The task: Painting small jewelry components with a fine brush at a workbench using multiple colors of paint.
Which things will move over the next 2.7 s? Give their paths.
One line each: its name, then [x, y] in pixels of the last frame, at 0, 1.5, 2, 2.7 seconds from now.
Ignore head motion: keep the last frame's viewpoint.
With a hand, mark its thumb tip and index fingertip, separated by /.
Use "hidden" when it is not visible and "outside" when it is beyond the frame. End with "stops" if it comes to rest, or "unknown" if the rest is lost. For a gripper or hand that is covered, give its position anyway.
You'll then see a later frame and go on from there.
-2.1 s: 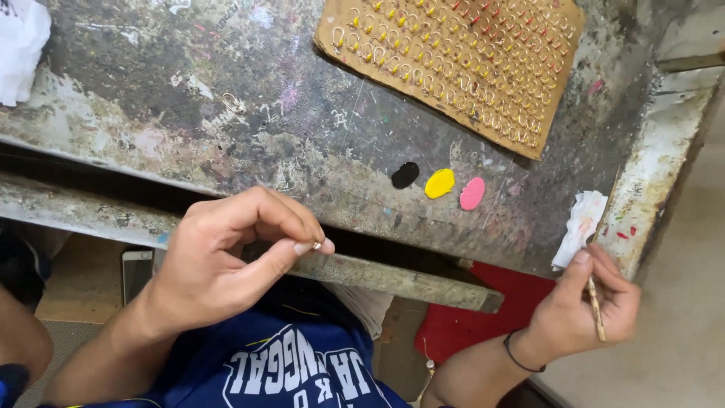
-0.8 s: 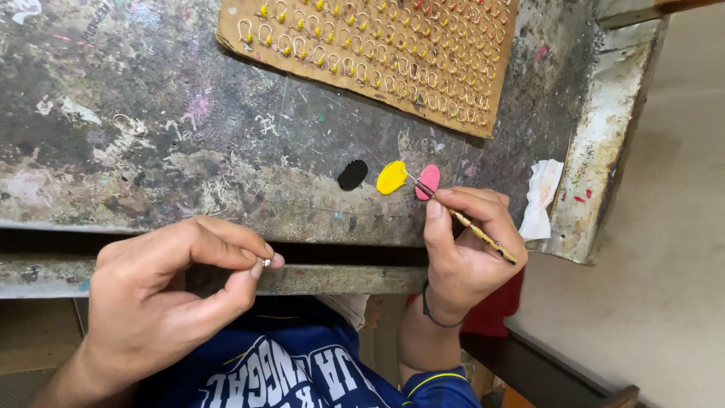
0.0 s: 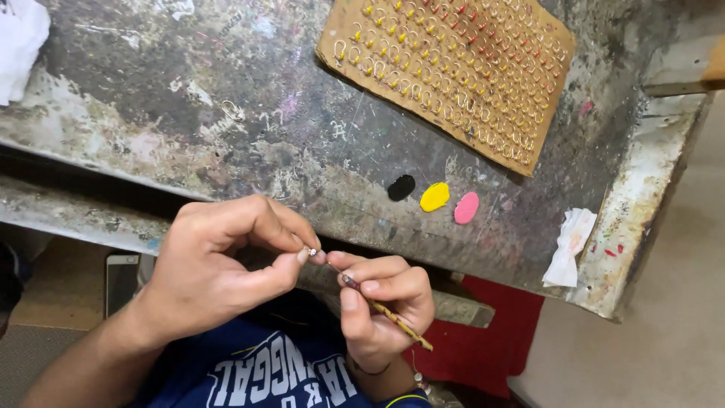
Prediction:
right hand: [348, 288]/[370, 293] [339, 276]/[359, 279] stops

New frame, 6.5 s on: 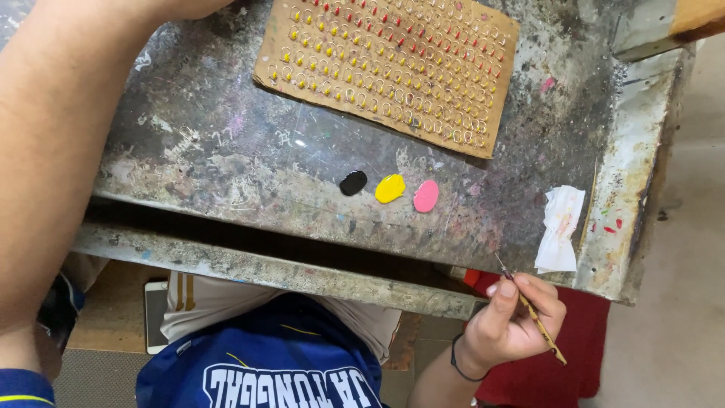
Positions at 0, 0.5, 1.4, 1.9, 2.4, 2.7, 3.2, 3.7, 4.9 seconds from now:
fine paintbrush with yellow patterned handle: [530, 309] [531, 310] [489, 258] [480, 255] [478, 254] [473, 253] [494, 291] [354, 291] [351, 290]
small gold earring hook: hidden hidden [282, 271] [288, 260] [297, 256] stops
right hand: [511, 282]/[523, 286] [512, 281]/[522, 286] [468, 237]/[469, 239] [459, 234]/[464, 238] [456, 236]/[461, 237] [454, 235]/[458, 237] [470, 277]/[479, 275] [324, 276]/[339, 278] [321, 276]/[334, 277]

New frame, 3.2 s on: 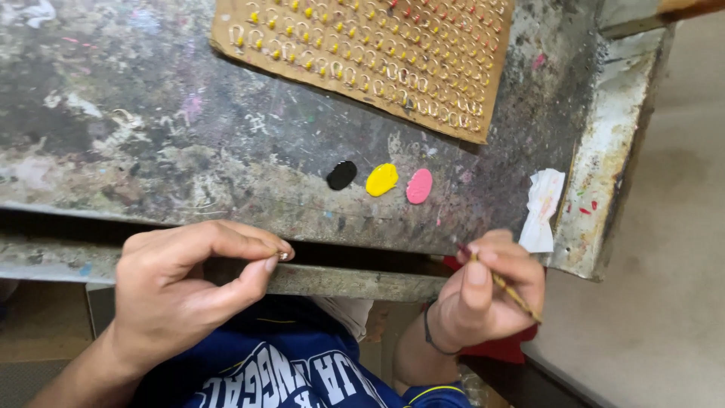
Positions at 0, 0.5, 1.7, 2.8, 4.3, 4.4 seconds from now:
fine paintbrush with yellow patterned handle: [498, 280] [352, 290] [349, 290] [348, 289] [519, 284] [545, 280]
small gold earring hook: [282, 256] [280, 254] [280, 255] [278, 253] [263, 257] [266, 257]
left hand: [273, 255]/[269, 261] [272, 254]/[266, 258] [271, 254]/[264, 258] [270, 254]/[263, 257] [255, 254]/[256, 260] [258, 255]/[258, 261]
right hand: [474, 267]/[481, 264] [317, 275]/[335, 277] [313, 276]/[329, 276] [312, 275]/[328, 275] [508, 244]/[514, 258] [535, 237]/[538, 251]

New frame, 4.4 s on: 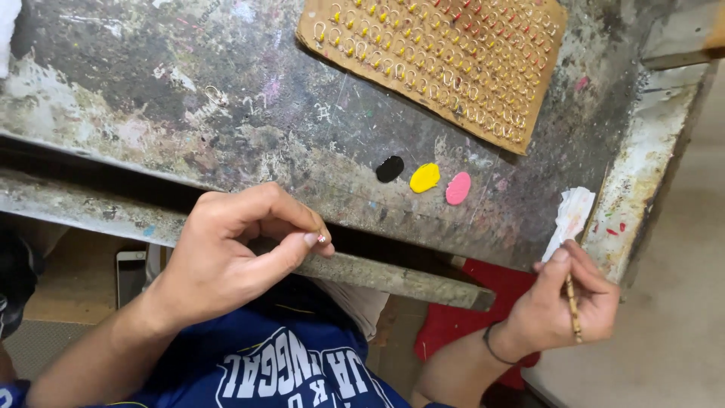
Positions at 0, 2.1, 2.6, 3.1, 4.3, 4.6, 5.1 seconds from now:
fine paintbrush with yellow patterned handle: [571, 295] [558, 321] [529, 320] [530, 317] [467, 220] [465, 217] [475, 224]
small gold earring hook: [215, 96] [215, 96] [215, 96] hidden [311, 245] [307, 247] [296, 252]
right hand: [564, 252]/[566, 266] [551, 297]/[552, 296] [523, 296]/[524, 297] [527, 292]/[528, 290] [446, 201]/[446, 204] [445, 197]/[443, 201] [455, 205]/[457, 205]

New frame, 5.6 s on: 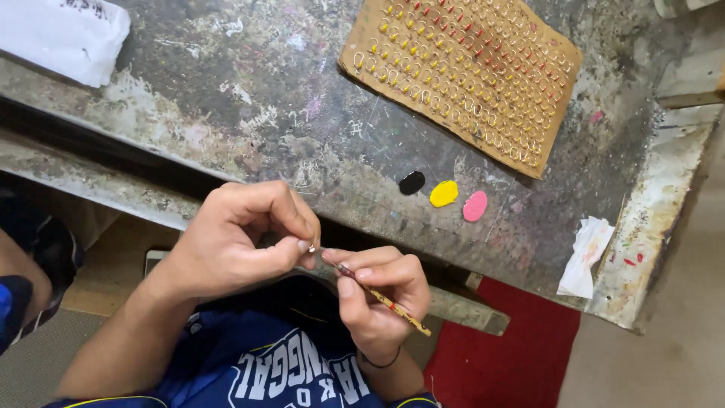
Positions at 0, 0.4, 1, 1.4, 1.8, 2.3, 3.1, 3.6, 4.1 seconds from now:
fine paintbrush with yellow patterned handle: [377, 295] [373, 290] [373, 288] [373, 288] [372, 288] [370, 289] [369, 287] [369, 288] [526, 315]
right hand: [346, 277]/[367, 281] [339, 272]/[358, 277] [337, 271]/[355, 273] [336, 270]/[354, 274] [336, 271]/[353, 274] [335, 271]/[352, 275] [332, 271]/[350, 273] [333, 271]/[352, 272] [511, 268]/[526, 282]

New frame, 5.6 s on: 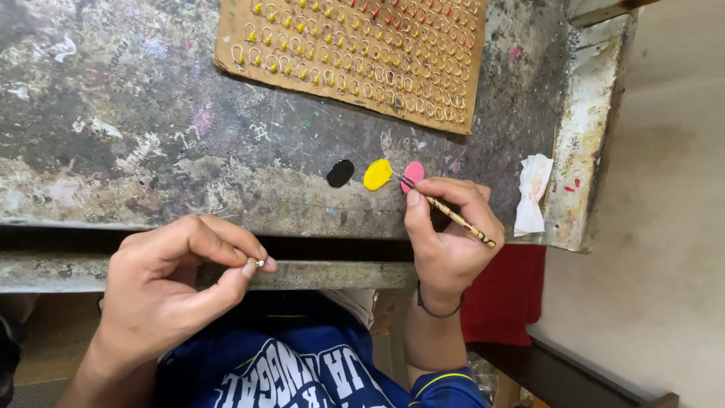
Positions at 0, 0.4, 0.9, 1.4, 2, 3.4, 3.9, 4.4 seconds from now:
fine paintbrush with yellow patterned handle: [445, 210] [454, 221] [334, 294] [330, 291] [329, 291] [328, 292] [327, 291] [536, 257]
right hand: [416, 189]/[419, 189] [430, 205]/[438, 204] [296, 282]/[319, 283] [291, 280]/[312, 281] [291, 280]/[312, 280] [289, 282]/[308, 280] [289, 282]/[310, 279] [525, 219]/[531, 233]

